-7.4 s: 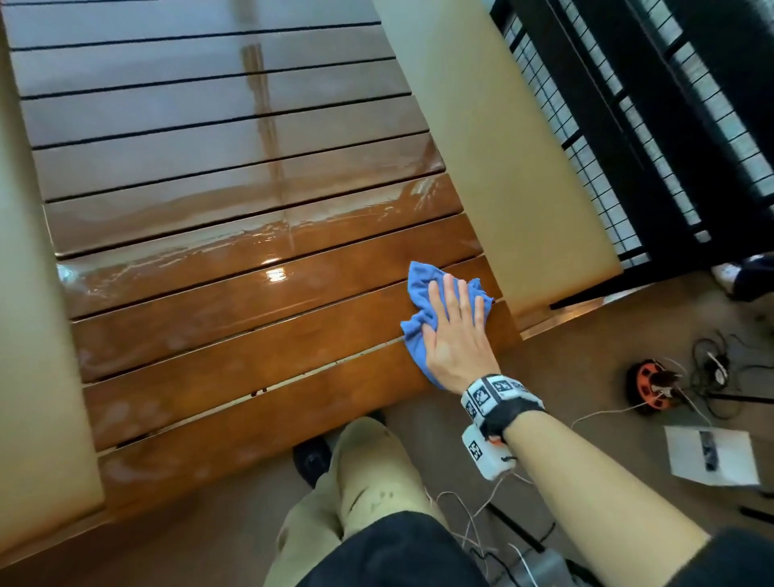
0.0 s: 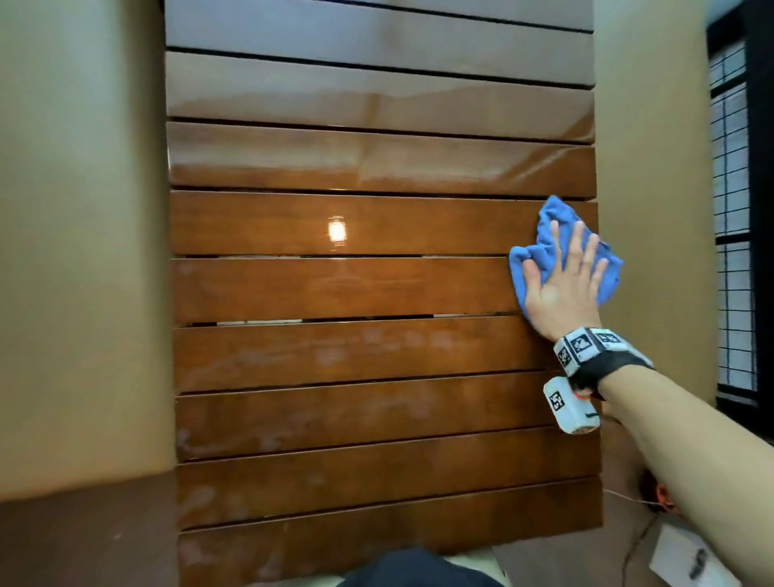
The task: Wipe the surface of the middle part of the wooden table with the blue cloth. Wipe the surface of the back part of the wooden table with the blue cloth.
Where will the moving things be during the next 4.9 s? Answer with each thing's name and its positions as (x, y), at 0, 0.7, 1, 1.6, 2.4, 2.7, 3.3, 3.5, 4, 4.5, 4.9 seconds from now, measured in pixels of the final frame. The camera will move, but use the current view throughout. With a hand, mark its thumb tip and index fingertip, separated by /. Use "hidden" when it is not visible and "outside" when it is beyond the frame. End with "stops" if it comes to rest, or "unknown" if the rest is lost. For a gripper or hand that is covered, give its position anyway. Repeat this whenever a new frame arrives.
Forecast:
blue cloth: hidden hidden (276, 329) (552, 355) (379, 352) (213, 366) (474, 390) (555, 398) (371, 389) (378, 429) (535, 447)

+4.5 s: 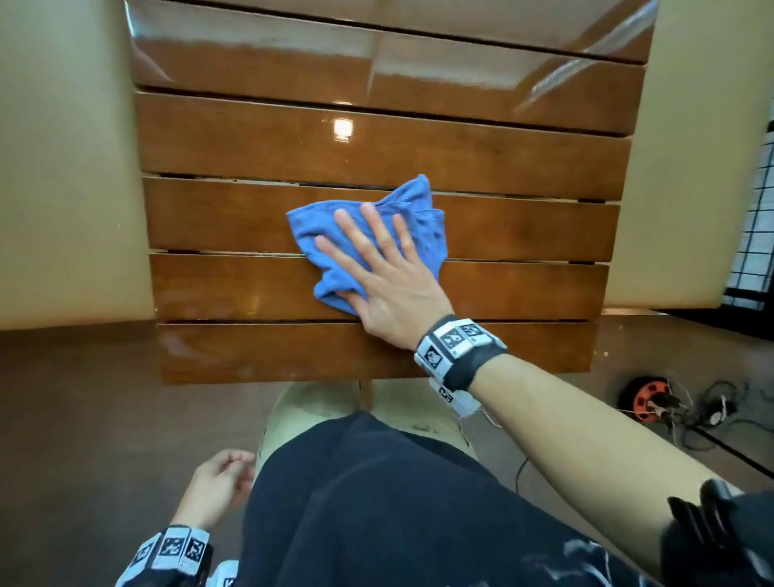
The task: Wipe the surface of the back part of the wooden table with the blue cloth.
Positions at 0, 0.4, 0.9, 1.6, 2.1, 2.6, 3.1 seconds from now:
blue cloth: (369, 243) (536, 276) (288, 268) (211, 333) (347, 336) (471, 333) (561, 333)
left hand: (240, 466)/(252, 468) (275, 469)/(283, 467) (249, 506)/(258, 508) (177, 499)/(187, 501) (214, 471)/(224, 473) (255, 457)/(265, 459) (271, 447)/(276, 450)
right hand: (345, 285)/(329, 236) (494, 285)/(522, 241) (235, 299)/(246, 241) (199, 380)/(157, 345) (351, 371)/(307, 339) (443, 367)/(436, 328) (522, 372)/(539, 314)

